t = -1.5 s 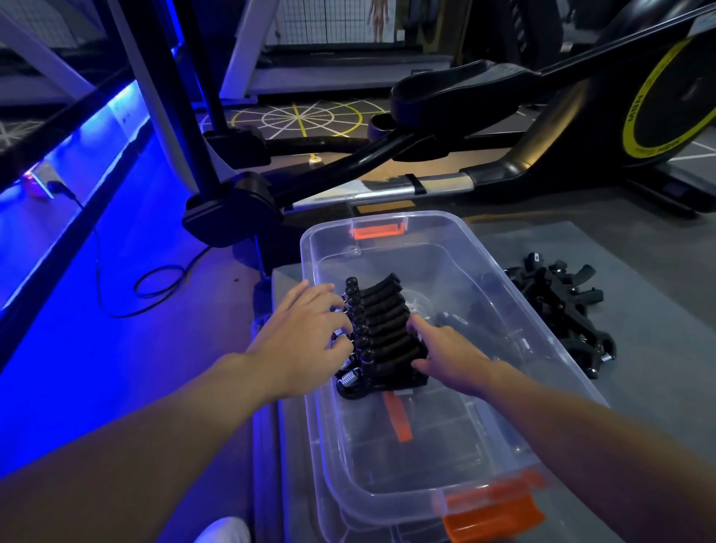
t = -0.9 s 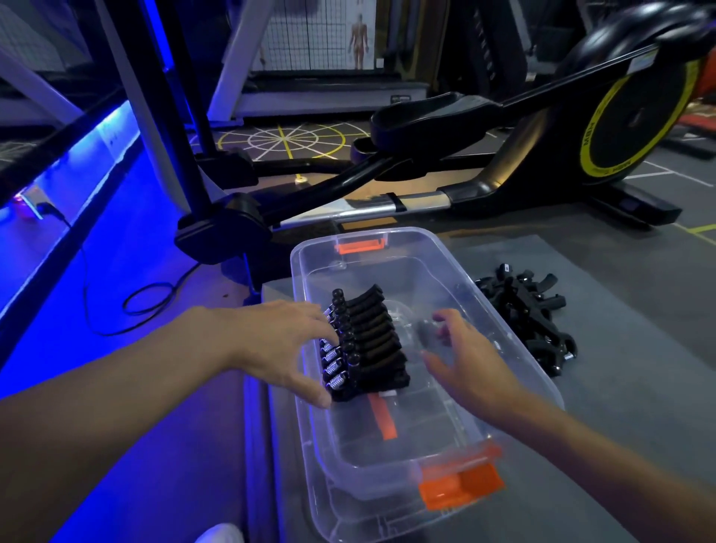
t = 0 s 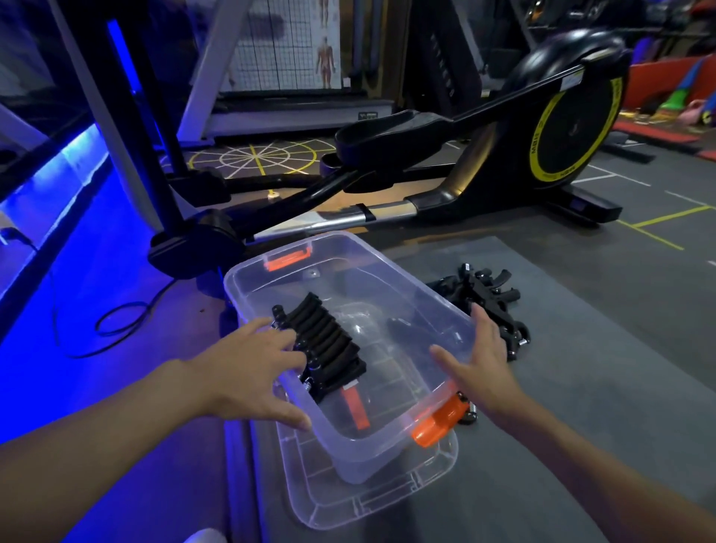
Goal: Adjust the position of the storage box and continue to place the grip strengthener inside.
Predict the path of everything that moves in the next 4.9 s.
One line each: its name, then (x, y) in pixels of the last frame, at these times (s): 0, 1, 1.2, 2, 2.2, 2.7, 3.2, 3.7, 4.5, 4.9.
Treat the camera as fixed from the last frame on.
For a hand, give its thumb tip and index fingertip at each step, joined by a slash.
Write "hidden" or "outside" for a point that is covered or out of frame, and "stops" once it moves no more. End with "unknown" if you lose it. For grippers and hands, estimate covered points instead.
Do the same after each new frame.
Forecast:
transparent storage box with orange latches: (352, 347) (348, 346) (349, 346) (357, 342) (360, 342) (356, 326) (349, 350) (346, 342) (350, 342) (334, 342)
left hand: (316, 424)/(301, 374) (310, 407)/(281, 371) (315, 402)/(278, 367) (258, 294)/(238, 276) (267, 302)/(247, 283) (255, 301)/(232, 292) (252, 371)/(219, 350) (236, 352)/(218, 326) (299, 336)/(276, 321) (466, 339)/(448, 313)
right hand: (431, 349)/(471, 303) (424, 357)/(474, 310) (417, 353)/(484, 300) (436, 337)/(491, 284) (440, 339)/(495, 288) (453, 311)/(500, 258) (432, 309)/(472, 255) (412, 300)/(444, 246) (431, 288)/(460, 253) (478, 328)/(493, 325)

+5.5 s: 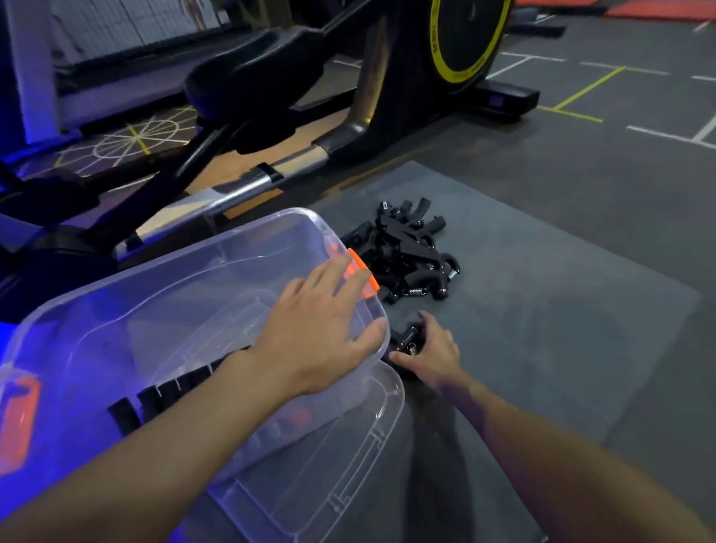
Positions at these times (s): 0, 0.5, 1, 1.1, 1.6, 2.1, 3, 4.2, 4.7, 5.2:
transparent storage box with orange latches: (190, 364) (184, 369) (198, 357) (197, 356) (188, 365) (152, 390) (214, 361) (227, 362) stops
black grip strengthener: (405, 343) (406, 348) (404, 348) (405, 348) (419, 331) (364, 212) (245, 349) (248, 386) (243, 388) (243, 390)
left hand: (382, 319)/(371, 275) (380, 321)/(369, 280) (377, 321)/(370, 279) (377, 321)/(369, 281) (372, 316)/(366, 276) (322, 269)/(314, 212) (172, 308)/(155, 255) stops
right hand: (388, 356)/(418, 313) (397, 356)/(410, 329) (409, 345)/(410, 320) (410, 344)/(411, 322) (425, 330)/(422, 307) (401, 211)/(395, 170) (267, 345)/(258, 333) (270, 403)/(254, 388) (255, 403)/(238, 350) (258, 407)/(235, 347)

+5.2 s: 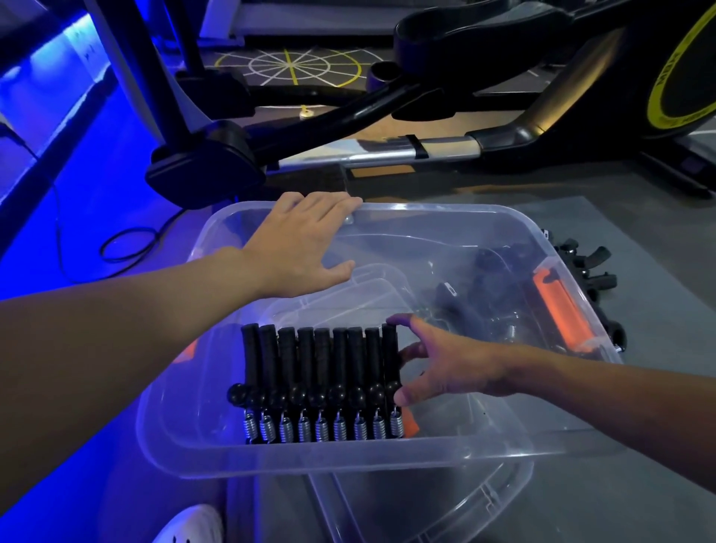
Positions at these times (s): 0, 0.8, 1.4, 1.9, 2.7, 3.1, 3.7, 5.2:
transparent storage box with orange latches: (375, 336) (369, 333) (358, 332) (365, 321) (375, 315) (362, 316) (378, 349) (378, 349)
black grip strengthener: hidden hidden (606, 306) (589, 306) (591, 301) (669, 247) (678, 179) (461, 290)
left hand: (353, 261)/(354, 199) (358, 257)/(355, 200) (612, 281)/(581, 230) (609, 296)/(568, 248) (612, 292)/(576, 249) (613, 274)/(590, 238) (614, 213)/(693, 131) (468, 227)/(472, 215)
right hand: (400, 406)/(382, 325) (399, 399)/(392, 308) (609, 279)/(609, 281) (567, 333)/(588, 275) (592, 300)/(605, 289) (643, 233)/(673, 224) (671, 110)/(702, 98) (450, 337)/(448, 276)

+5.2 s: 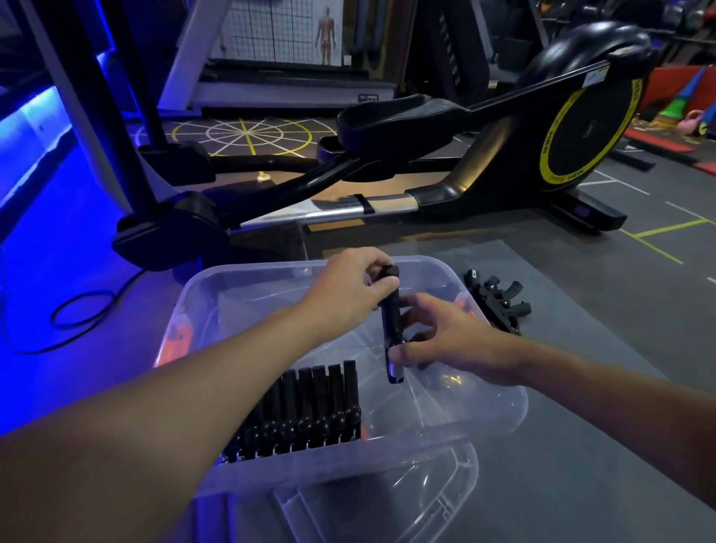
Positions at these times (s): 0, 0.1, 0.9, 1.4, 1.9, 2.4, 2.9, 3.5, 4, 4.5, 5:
transparent storage box with orange latches: (336, 375) (336, 375) (335, 372) (335, 371) (338, 372) (337, 371) (338, 372) (338, 371) (332, 377) (347, 353) (360, 344)
black grip strengthener: (392, 325) (394, 333) (369, 403) (369, 404) (369, 405) (367, 406) (366, 407) (366, 406) (373, 402) stops
left hand: (396, 278)/(398, 269) (394, 283)/(394, 271) (358, 301)/(351, 254) (340, 309)/(326, 254) (341, 309)/(327, 253) (342, 309)/(328, 252) (341, 310)/(327, 253) (345, 305)/(329, 252) (369, 291)/(354, 254) (487, 295)/(455, 247) (496, 312)/(454, 269)
right hand: (388, 361)/(385, 315) (392, 368)/(390, 331) (374, 433)/(368, 396) (369, 423)/(357, 391) (357, 417)/(338, 364) (370, 427)/(352, 358) (369, 434)/(354, 356) (366, 433)/(357, 352) (380, 334)/(374, 294) (514, 311)/(517, 309) (490, 340)/(509, 304)

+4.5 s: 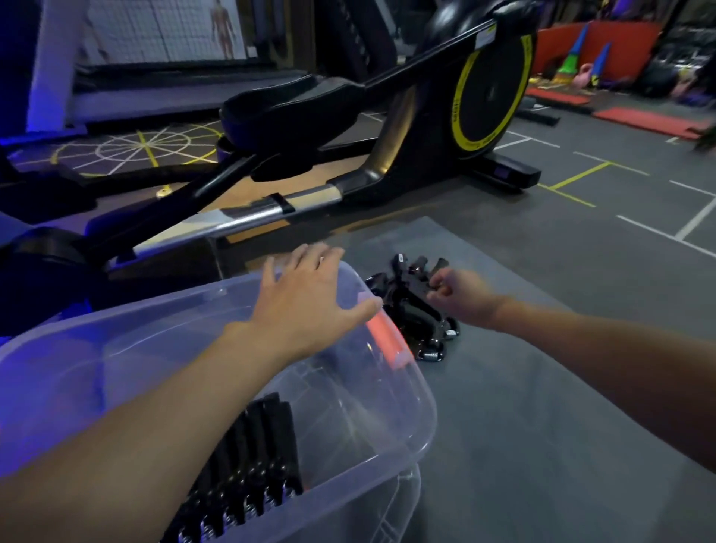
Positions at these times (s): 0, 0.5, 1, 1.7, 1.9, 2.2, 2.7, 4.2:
transparent storage box with orange latches: (213, 409) (238, 388) (245, 385) (217, 405) (195, 448) (195, 448) (195, 448) (214, 432)
black grip strengthener: (416, 305) (421, 300) (417, 305) (418, 245) (395, 242) (313, 292) (229, 357) (289, 433)
left hand: (380, 294)/(342, 243) (392, 312)/(351, 267) (392, 312)/(352, 265) (361, 274)/(348, 243) (365, 242)/(363, 203) (311, 231)/(311, 195) (237, 293)/(233, 266) (241, 340)/(225, 274)
right hand: (431, 295)/(435, 293) (418, 329)/(433, 286) (407, 324)/(425, 298) (399, 244)/(414, 230) (373, 238)/(384, 224) (287, 268)/(303, 266) (217, 391)/(237, 344) (294, 467)/(284, 399)

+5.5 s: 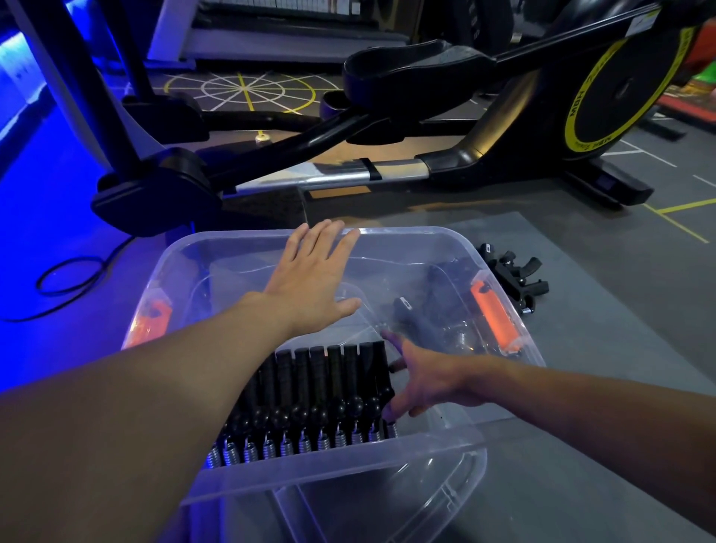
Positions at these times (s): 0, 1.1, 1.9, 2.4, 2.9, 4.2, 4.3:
transparent storage box with orange latches: (330, 360) (327, 359) (328, 357) (320, 360) (328, 353) (369, 327) (366, 328)
black grip strengthener: (522, 337) (522, 337) (522, 337) (522, 337) (522, 337) (503, 347) (510, 350)
left hand: (363, 293)/(356, 222) (365, 291)/(356, 222) (371, 281)/(356, 222) (378, 271)/(363, 221) (500, 275)/(470, 223) (517, 297)/(475, 244) (517, 297)/(476, 245)
right hand: (387, 419)/(375, 336) (394, 421)/(380, 346) (393, 421)/(376, 343) (407, 397)/(398, 316) (528, 301)/(523, 293) (489, 366)/(498, 370) (500, 371)/(507, 376)

